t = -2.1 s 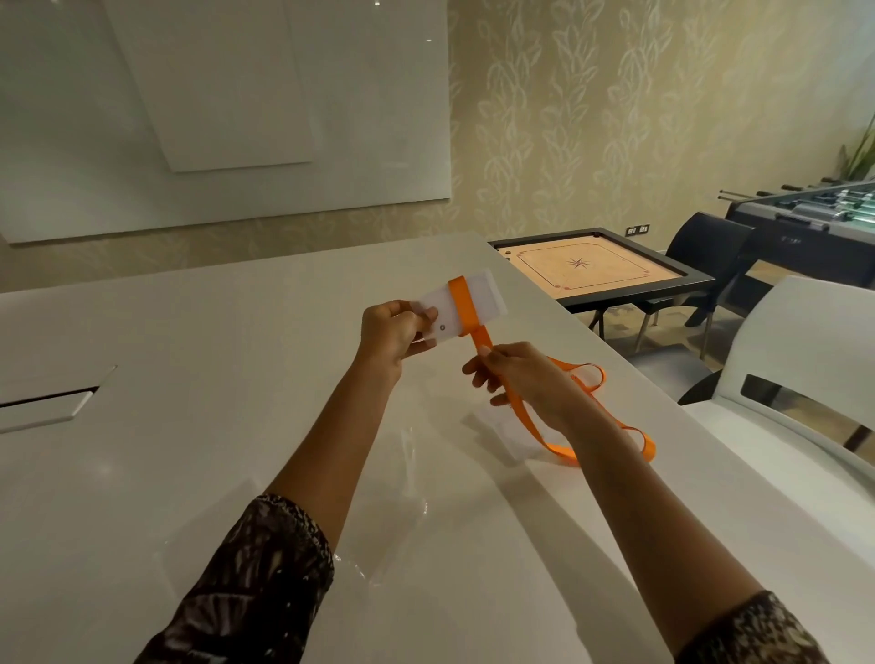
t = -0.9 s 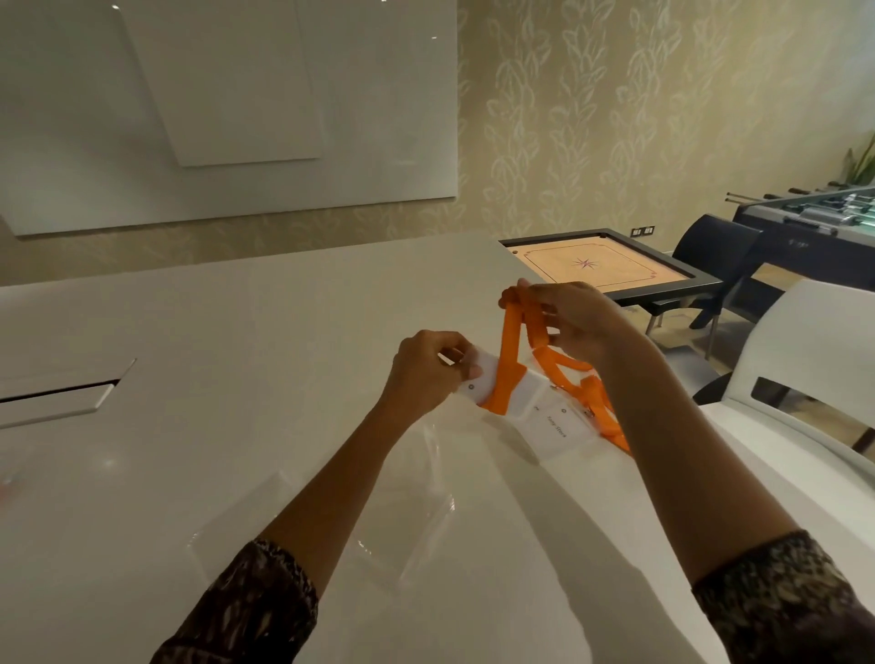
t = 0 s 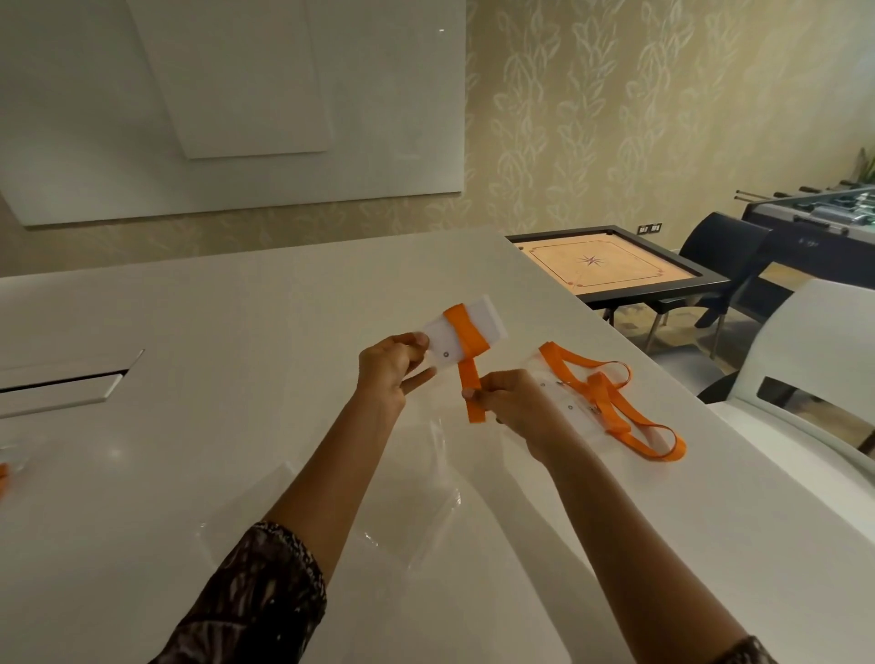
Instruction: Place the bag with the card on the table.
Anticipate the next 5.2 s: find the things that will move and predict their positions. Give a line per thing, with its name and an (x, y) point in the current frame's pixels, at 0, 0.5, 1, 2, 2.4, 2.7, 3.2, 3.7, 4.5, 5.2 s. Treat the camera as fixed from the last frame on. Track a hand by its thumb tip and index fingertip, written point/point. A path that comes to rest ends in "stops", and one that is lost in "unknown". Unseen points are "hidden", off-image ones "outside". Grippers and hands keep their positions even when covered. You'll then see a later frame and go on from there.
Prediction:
name card with orange lanyard: (462, 333) (453, 357) (457, 371) (414, 384) (379, 420) (356, 417) (349, 421) (333, 432) (333, 425) (315, 411)
clear plastic bag: (249, 512) (249, 512) (249, 512) (249, 512) (249, 512) (249, 512) (253, 544) (260, 532) (255, 508) (251, 484)
left hand: (423, 353)/(425, 344) (417, 355)/(413, 353) (426, 352)/(418, 349) (382, 353)/(380, 350) (362, 378)/(361, 372) (309, 397)/(286, 403) (313, 471)/(275, 487) (300, 468)/(289, 472) (304, 437)/(302, 438) (294, 412)/(288, 412)
right hand: (465, 386)/(466, 394) (471, 362)/(469, 357) (468, 340)/(459, 334) (419, 361)/(420, 357) (392, 402)/(382, 397) (379, 409)/(380, 411) (372, 421)/(378, 426) (350, 438)/(359, 449) (341, 442)/(352, 449) (327, 424)/(335, 403)

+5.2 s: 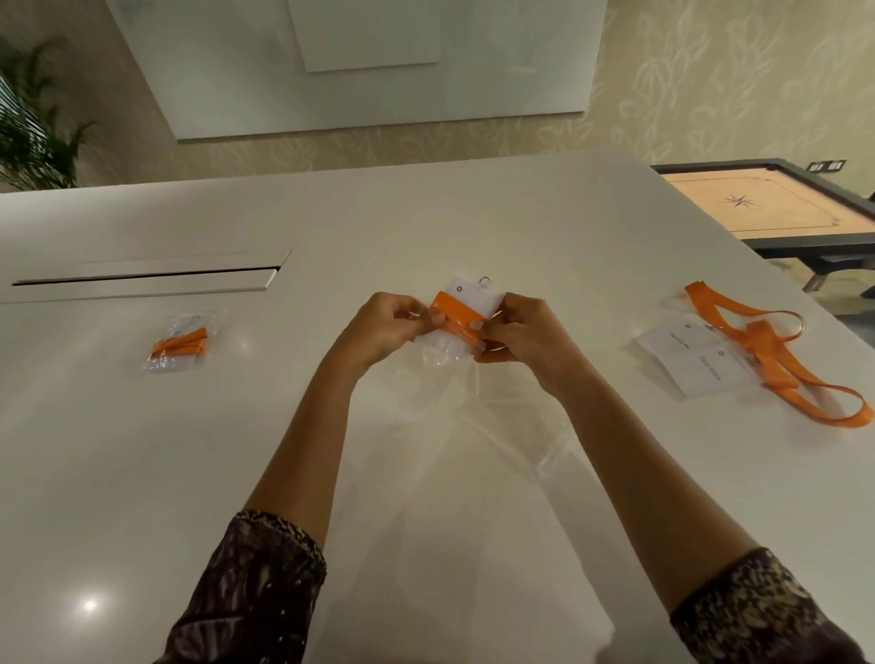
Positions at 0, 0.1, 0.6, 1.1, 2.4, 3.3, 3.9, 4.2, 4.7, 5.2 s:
name card with orange lanyard: (461, 315) (457, 314) (440, 341) (432, 347) (446, 353) (440, 342) (438, 351) (502, 330) (433, 365) (328, 374)
clear plastic bag: (440, 359) (441, 359) (434, 362) (431, 349) (445, 354) (439, 342) (436, 349) (501, 329) (433, 362) (326, 371)
left hand: (444, 312)/(433, 314) (443, 308)/(437, 317) (441, 302)/(436, 309) (435, 286)/(431, 290) (453, 303)/(453, 305) (439, 298)/(433, 300) (406, 310)/(395, 310) (314, 305)/(309, 305) (406, 320)/(401, 321) (290, 330)/(288, 331)
right hand: (473, 328)/(478, 311) (470, 326)/(477, 289) (460, 325)/(455, 298) (464, 311)/(454, 307) (477, 307)/(474, 312) (474, 306)/(481, 300) (442, 305)/(437, 309) (504, 284)/(503, 285) (436, 313)/(433, 316) (336, 325)/(336, 328)

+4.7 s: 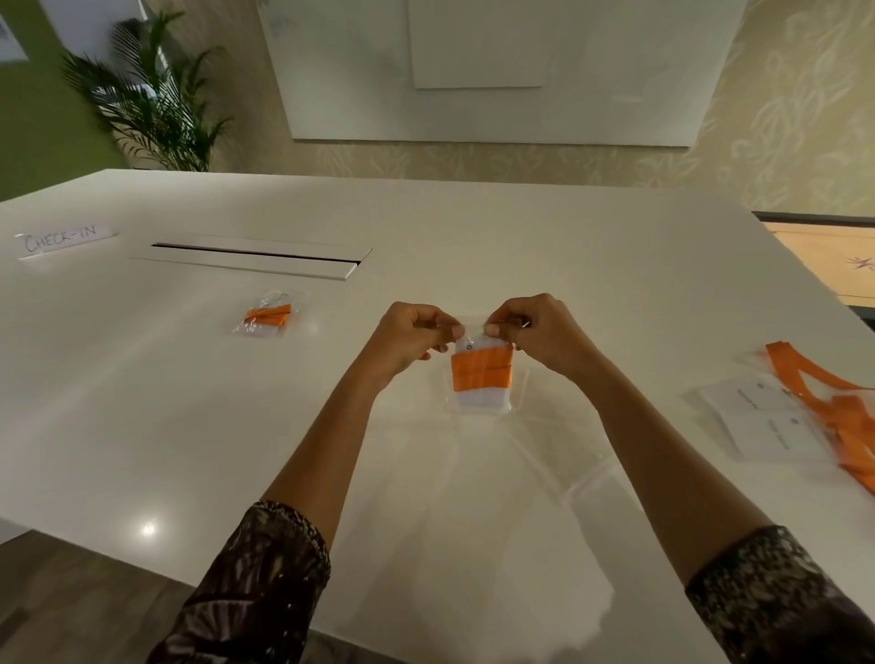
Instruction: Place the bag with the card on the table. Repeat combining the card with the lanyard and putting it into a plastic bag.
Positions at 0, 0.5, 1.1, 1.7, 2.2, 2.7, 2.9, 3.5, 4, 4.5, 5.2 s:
name card with orange lanyard: (481, 372) (388, 363) (312, 335) (319, 323) (326, 321) stops
clear plastic bag: (481, 370) (389, 361) (313, 334) (320, 323) (327, 322) stops
name card with orange lanyard: (777, 435) (777, 435) (777, 435) (777, 435) (777, 435) (777, 435) (777, 435) (771, 431) (789, 434) (807, 370) (806, 312)
left hand: (463, 327)/(459, 328) (361, 318)/(359, 319) (297, 293)/(293, 297) (305, 290)/(301, 294) (345, 286)/(339, 274) (490, 321)/(475, 284) (569, 345)/(554, 306) (769, 430)/(746, 396) (787, 429)/(764, 409) (817, 325)/(791, 315) (782, 278)/(768, 284)
right hand: (493, 326)/(489, 328) (401, 321)/(400, 323) (336, 300)/(347, 310) (353, 303)/(352, 308) (370, 291)/(373, 292) (504, 311)/(515, 303) (586, 333)/(595, 328) (774, 420)/(799, 395) (823, 407)/(816, 391) (849, 338)/(823, 337) (811, 353)/(793, 339)

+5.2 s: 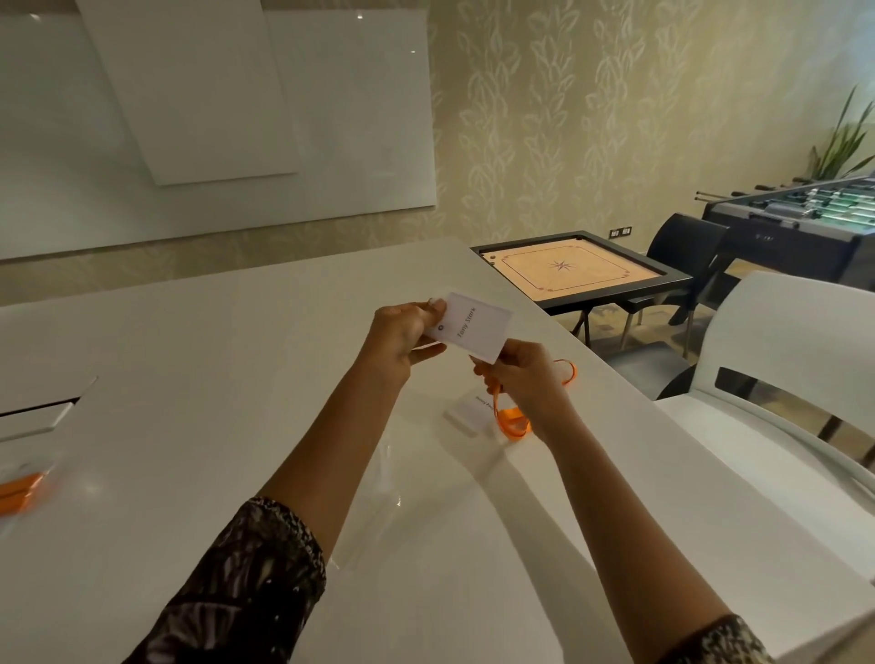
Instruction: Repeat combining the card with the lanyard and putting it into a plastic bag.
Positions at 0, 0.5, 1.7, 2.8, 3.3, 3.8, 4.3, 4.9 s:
name card with orange lanyard: (470, 326) (478, 350) (455, 339) (432, 356) (441, 370) (432, 324) (419, 300) (391, 307)
left hand: (444, 306)/(443, 311) (466, 322)/(469, 328) (448, 328)/(442, 334) (434, 348)/(414, 344) (429, 357)/(429, 352) (414, 327)/(421, 325) (405, 300)/(396, 306) (373, 307)/(372, 315)
right hand: (483, 356)/(473, 348) (482, 360)/(476, 341) (472, 354)/(464, 350) (467, 363)/(465, 352) (471, 328)/(468, 334) (455, 343)/(436, 328) (411, 335)/(407, 321) (414, 356)/(404, 377)

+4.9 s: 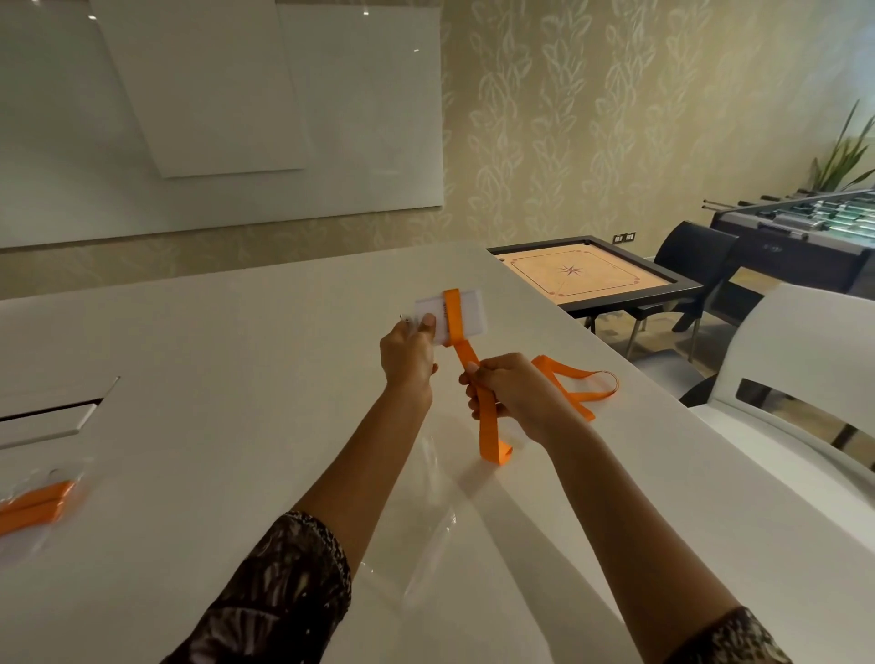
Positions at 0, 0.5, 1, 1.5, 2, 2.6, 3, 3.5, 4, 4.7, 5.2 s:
name card with orange lanyard: (450, 316) (469, 355) (496, 390) (493, 386) (467, 325) (440, 339) (453, 366) (447, 371) (429, 404) (482, 405) (462, 421)
clear plastic bag: (413, 476) (413, 476) (413, 476) (413, 476) (413, 476) (413, 476) (413, 476) (413, 476) (413, 476) (403, 492) (406, 481)
left hand: (426, 315)/(420, 323) (446, 346)/(437, 350) (476, 373)/(477, 368) (467, 370)/(483, 366) (448, 326)/(439, 337) (418, 342)/(415, 355) (430, 358)/(416, 366) (429, 363)/(415, 365) (422, 385)/(417, 376) (451, 459)/(408, 465) (416, 452)/(413, 455)
right hand: (470, 368)/(460, 389) (485, 363)/(479, 383) (506, 322)/(521, 336) (508, 368)/(506, 377) (487, 390)/(465, 386) (470, 379)/(459, 393) (467, 360)/(463, 371) (460, 359)/(447, 347) (442, 383)/(442, 369) (493, 406)/(495, 404) (476, 421)/(478, 425)

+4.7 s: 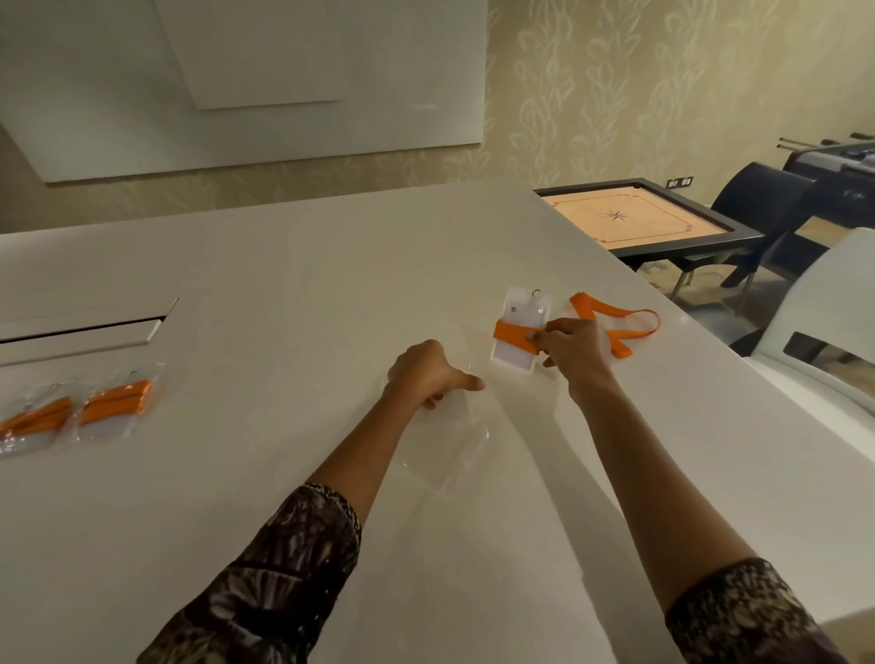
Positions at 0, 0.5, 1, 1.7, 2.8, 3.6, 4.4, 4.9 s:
name card with orange lanyard: (520, 333) (499, 346) (498, 343) (490, 337) (464, 354) (467, 359) (471, 356) (461, 354)
clear plastic bag: (440, 408) (444, 399) (446, 391) (466, 370) (459, 359) (466, 351) (466, 344) (456, 341)
left hand: (487, 382)/(445, 385) (453, 375)/(450, 377) (460, 353)/(460, 354) (470, 316)/(462, 318) (470, 314)/(466, 324) (479, 308)/(476, 305) (462, 306)/(454, 305) (445, 304)/(441, 304)
right hand: (530, 335)/(532, 333) (513, 346)/(515, 351) (502, 344)/(506, 355) (495, 343)/(501, 348) (489, 319)/(489, 313) (498, 316)/(497, 307) (481, 309)/(485, 307) (493, 309)/(491, 308)

